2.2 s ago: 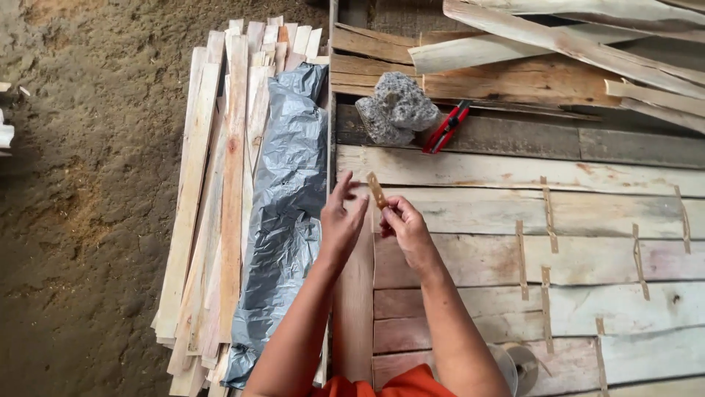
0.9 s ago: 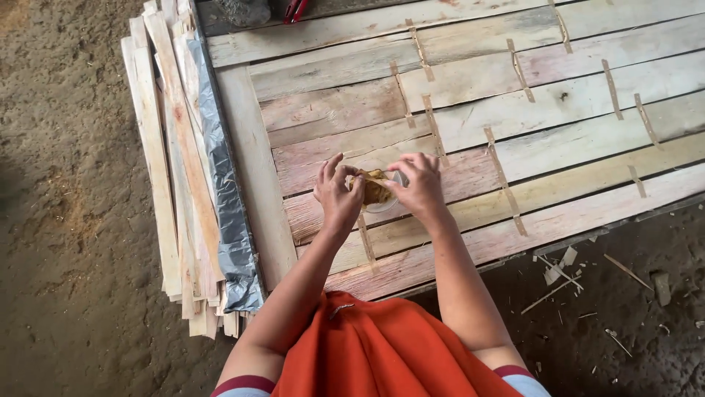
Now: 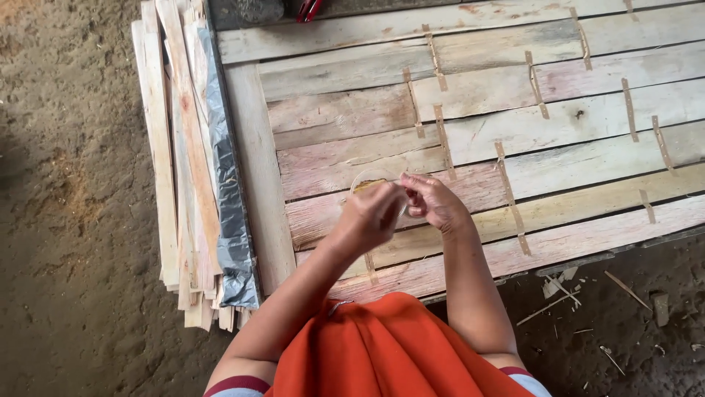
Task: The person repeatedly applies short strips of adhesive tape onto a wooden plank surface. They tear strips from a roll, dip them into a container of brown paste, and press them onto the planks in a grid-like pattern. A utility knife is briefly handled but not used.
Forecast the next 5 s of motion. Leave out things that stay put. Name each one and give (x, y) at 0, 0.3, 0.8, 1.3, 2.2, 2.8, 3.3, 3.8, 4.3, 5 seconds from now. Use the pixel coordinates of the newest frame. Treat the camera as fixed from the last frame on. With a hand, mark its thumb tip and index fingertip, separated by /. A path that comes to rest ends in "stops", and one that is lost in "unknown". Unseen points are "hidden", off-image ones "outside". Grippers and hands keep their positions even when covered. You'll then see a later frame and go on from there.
short brown tape strip: (402, 201) (427, 187) (388, 201) (375, 195) (268, 143) (261, 38) (243, 35) (243, 49) (253, 140) (259, 226)
left hand: (398, 205)/(405, 200) (410, 207)/(410, 202) (369, 191)/(366, 191) (370, 189)/(367, 188) (262, 114)/(261, 116) (226, 59)/(217, 40) (220, 53)/(218, 39) (217, 65)/(215, 56) (259, 194)/(251, 176) (262, 272)/(263, 245)
right hand: (399, 176)/(401, 188) (459, 155)/(445, 176) (402, 189)/(416, 176) (376, 199)/(384, 157) (259, 124)/(260, 117) (257, 54)/(268, 45) (244, 40)/(249, 48) (243, 65)/(249, 54) (259, 160)/(261, 146) (274, 240)/(269, 230)

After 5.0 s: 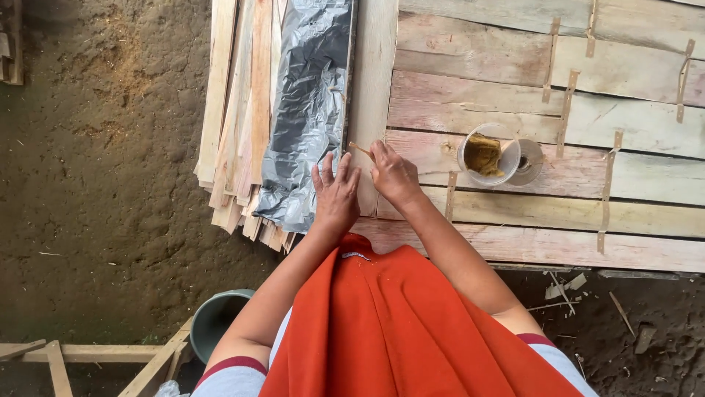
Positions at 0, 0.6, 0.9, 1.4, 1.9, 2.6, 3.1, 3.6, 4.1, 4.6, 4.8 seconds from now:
short brown tape strip: (362, 151) (358, 152) (362, 150) (425, 8) outside outside outside outside outside outside outside
left hand: (349, 197)/(357, 172) (344, 206)/(358, 181) (349, 201)/(359, 183) (384, 73)/(387, 50) outside outside outside outside outside outside outside
right hand: (372, 170)/(373, 158) (367, 177)/(369, 164) (365, 173)/(371, 158) (424, 17)/(422, 24) outside outside outside outside outside outside outside

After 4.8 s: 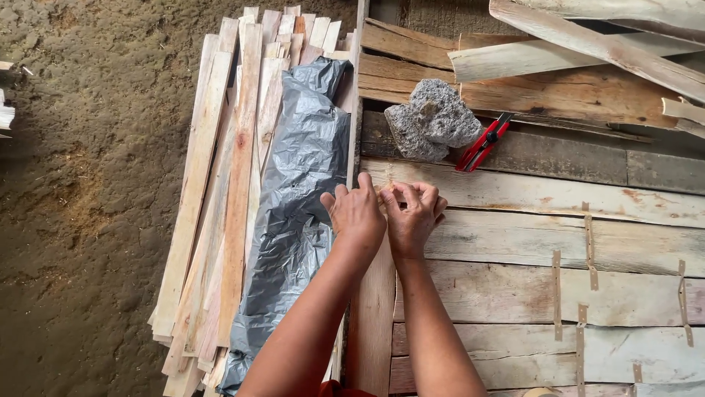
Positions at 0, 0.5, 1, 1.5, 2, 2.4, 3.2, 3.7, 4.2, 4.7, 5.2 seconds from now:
left hand: (382, 197)/(367, 192) (385, 229)/(372, 199) (391, 233)/(374, 201) (378, 293)/(368, 256) outside outside outside outside outside outside outside
right hand: (382, 190)/(396, 188) (386, 187)/(414, 186) (387, 184)/(415, 186) (393, 207)/(401, 206) outside outside outside outside outside outside outside

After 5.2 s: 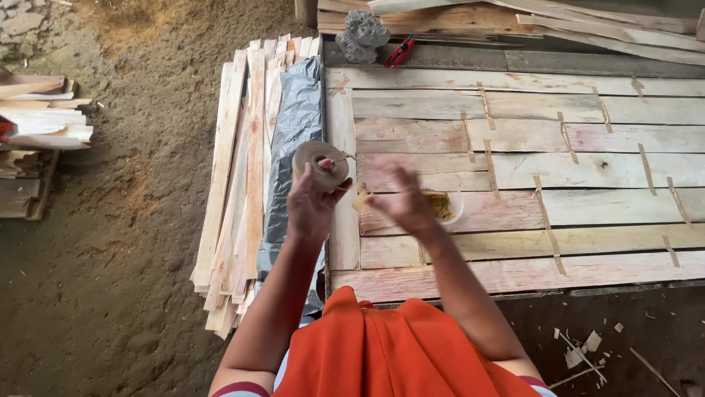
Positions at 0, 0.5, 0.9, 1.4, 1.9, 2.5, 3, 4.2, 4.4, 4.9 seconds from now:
roll of brown tape: (321, 165) (263, 141) (330, 145) (280, 137) (353, 152) (394, 149) (512, 238) stops
long brown tape strip: (361, 198) (389, 180) (443, 207) (421, 190) (474, 219) (490, 236) (592, 270) (446, 211) (442, 215) (425, 233)
left hand: (307, 163)/(306, 153) (232, 150)/(254, 131) (307, 154)/(320, 138) (254, 151)/(267, 128) (330, 158)/(331, 137) (373, 137)/(387, 137) (518, 235)/(512, 218) (423, 208)/(425, 217) (426, 209)/(428, 217) (430, 192)/(432, 204)
right hand: (364, 202)/(375, 167) (454, 195)/(456, 178) (360, 189)/(367, 160) (475, 198)/(473, 183) (371, 178)/(381, 170) (515, 186)/(508, 187) (638, 318)/(624, 324) (499, 179)/(511, 161) (427, 234)/(428, 198) (427, 237)/(427, 200)

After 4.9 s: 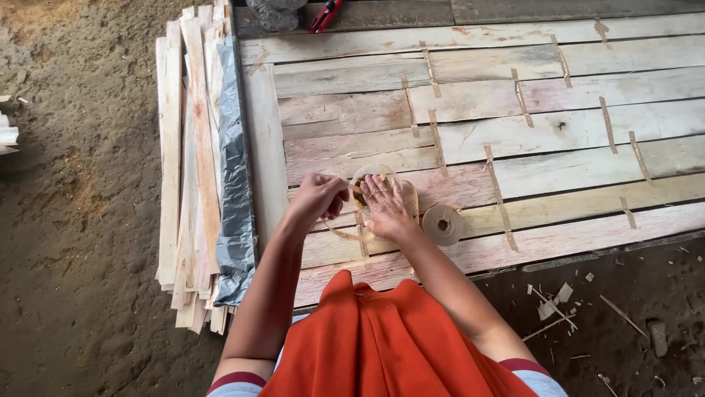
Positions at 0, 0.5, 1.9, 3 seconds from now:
long brown tape strip: (355, 226) (324, 234) (395, 182) (322, 166)
left hand: (345, 186)/(349, 199) (322, 169)/(343, 174) (355, 178)/(355, 168) (269, 133)/(281, 130)
right hand: (366, 225)/(363, 185) (357, 212)/(356, 178) (358, 222)/(360, 183) (353, 163)/(344, 141)

